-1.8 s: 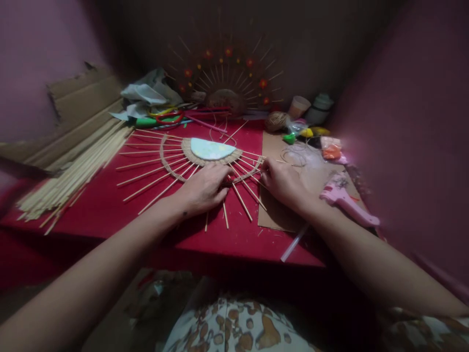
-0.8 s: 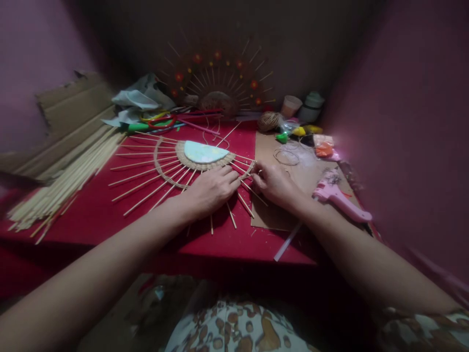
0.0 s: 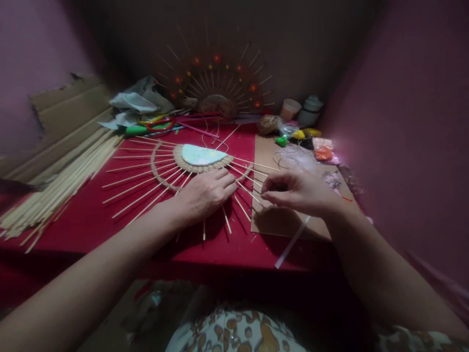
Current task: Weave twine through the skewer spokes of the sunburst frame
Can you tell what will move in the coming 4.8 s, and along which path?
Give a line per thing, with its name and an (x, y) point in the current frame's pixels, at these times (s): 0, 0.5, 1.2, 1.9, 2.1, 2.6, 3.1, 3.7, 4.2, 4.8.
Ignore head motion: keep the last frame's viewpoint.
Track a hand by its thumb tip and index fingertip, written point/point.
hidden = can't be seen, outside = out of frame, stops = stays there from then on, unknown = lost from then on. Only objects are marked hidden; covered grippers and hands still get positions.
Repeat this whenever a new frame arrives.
strand of jute twine: (259, 192) (268, 190) (263, 177) (263, 175) (265, 176) (271, 175) (274, 186) (287, 169) (257, 172) (252, 174)
left hand: (233, 191)/(235, 189) (231, 190)/(229, 192) (222, 193)/(228, 196) (240, 184)/(242, 180) (240, 184)/(245, 180) (242, 181)/(252, 182) (239, 182)/(249, 180) (239, 184)/(248, 184) (238, 190)/(247, 183) (237, 188)/(244, 182)
right hand: (264, 196)/(265, 203) (281, 198)/(279, 205) (268, 172)/(265, 176) (269, 173)/(265, 177) (272, 174)/(269, 178) (278, 176)/(277, 180) (283, 193)/(284, 197) (297, 172)/(300, 178) (270, 164)/(261, 159) (256, 171)/(255, 172)

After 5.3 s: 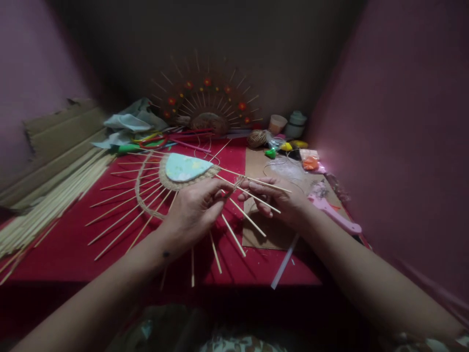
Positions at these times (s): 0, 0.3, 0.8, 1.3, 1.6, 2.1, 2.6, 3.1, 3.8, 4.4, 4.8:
strand of jute twine: (239, 184) (240, 184) (246, 184) (262, 182) (264, 184) (280, 184) (252, 193) (250, 201) (242, 195) (234, 174) (237, 179)
left hand: (225, 197)/(234, 191) (228, 196)/(234, 191) (244, 175)/(245, 173) (251, 172)/(248, 175) (251, 171)/(249, 174) (254, 171)/(251, 173) (251, 171)/(251, 173) (252, 173)/(251, 177) (243, 201)/(249, 195) (225, 200)/(221, 209) (223, 197)/(220, 206)
right hand: (249, 186)/(240, 187) (253, 186)/(242, 185) (250, 194)/(243, 186) (265, 184)/(270, 194) (276, 195)/(269, 198) (257, 211)/(247, 208) (263, 223)/(253, 219) (261, 232)/(253, 236) (246, 188)/(238, 193) (257, 172)/(245, 165) (259, 192)/(255, 194)

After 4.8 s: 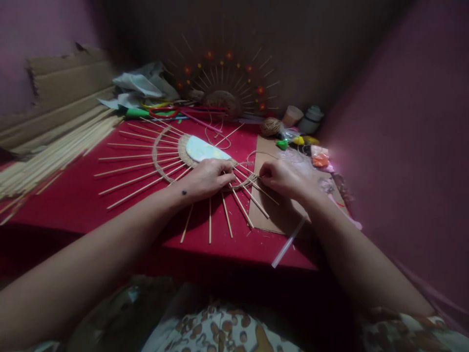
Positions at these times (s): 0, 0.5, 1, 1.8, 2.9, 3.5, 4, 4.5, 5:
skewer sunburst frame with pale blue center: (202, 155) (201, 154) (201, 154) (205, 151) (206, 158) (204, 164) (201, 164) (204, 165) (205, 164)
strand of jute twine: (248, 161) (246, 162) (243, 161) (245, 165) (234, 191) (218, 191) (214, 203) (244, 234) (242, 235)
left hand: (232, 176)/(228, 184) (233, 178)/(229, 187) (233, 180)/(228, 187) (228, 179)/(224, 184) (221, 190)/(216, 193) (210, 209)/(211, 213) (196, 235)/(195, 243) (213, 274)/(224, 278) (203, 275)/(214, 277)
right hand: (268, 178)/(262, 180) (262, 177)/(257, 176) (259, 178)/(252, 178) (265, 179)/(254, 179) (250, 186)/(244, 187) (226, 203)/(226, 207) (225, 209)/(222, 205) (224, 203)/(223, 202) (221, 203)/(211, 204)

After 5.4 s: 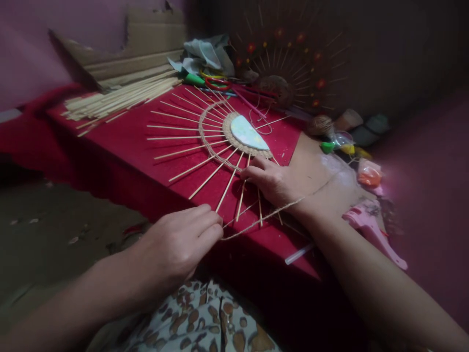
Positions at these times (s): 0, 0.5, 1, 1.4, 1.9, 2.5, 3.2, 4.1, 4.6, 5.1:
strand of jute twine: (262, 219) (225, 164) (221, 163) (212, 156) (193, 147) (176, 157) (162, 186) (193, 140) (184, 133) (175, 127)
left hand: (214, 241)/(223, 245) (207, 163)/(207, 167) (205, 156)/(207, 160) (196, 147)/(195, 148) (173, 130)/(172, 129) (158, 159)/(155, 158) (145, 200)/(146, 204) (181, 119)/(176, 118) unknown
right hand: (247, 178)/(239, 179) (255, 175)/(240, 179) (249, 178)/(241, 176) (249, 180)/(240, 179) (248, 179)/(241, 179) (223, 165)/(215, 172) (224, 163)/(216, 173) (226, 167)/(213, 161) stops

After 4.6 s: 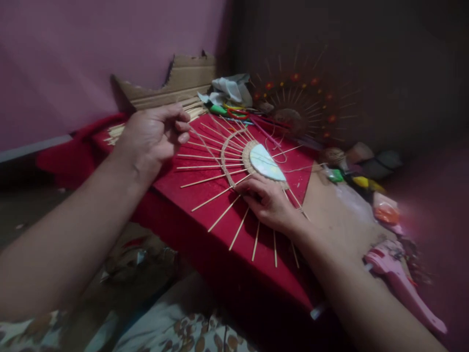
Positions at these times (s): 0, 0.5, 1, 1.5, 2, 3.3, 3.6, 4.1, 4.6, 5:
strand of jute twine: (212, 161) (204, 155) (200, 157) (191, 156) (207, 155) (215, 166) (211, 171) (193, 186) stops
right hand: (249, 196)/(237, 193) (248, 195)/(238, 190) (240, 186)/(235, 186) (234, 186)/(231, 187) (236, 182)/(233, 181) (227, 174)/(223, 177) (231, 173)/(224, 175) stops

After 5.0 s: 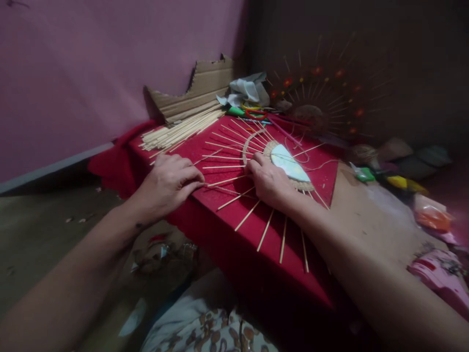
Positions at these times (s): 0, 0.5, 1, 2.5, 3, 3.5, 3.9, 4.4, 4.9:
skewer sunburst frame with pale blue center: (284, 168) (284, 167) (281, 162) (288, 162) stops
strand of jute twine: (215, 188) (239, 158) (242, 155) (248, 163) (251, 167) stops
left hand: (205, 181)/(202, 186) (233, 148)/(231, 153) (241, 151)/(238, 153) (251, 163)/(245, 167) (253, 166)/(248, 170) stops
right hand: (254, 175)/(245, 174) (252, 174)/(246, 176) (267, 162)/(259, 165) (320, 173)/(312, 169) (316, 170)/(309, 165) (283, 180)/(283, 164) stops

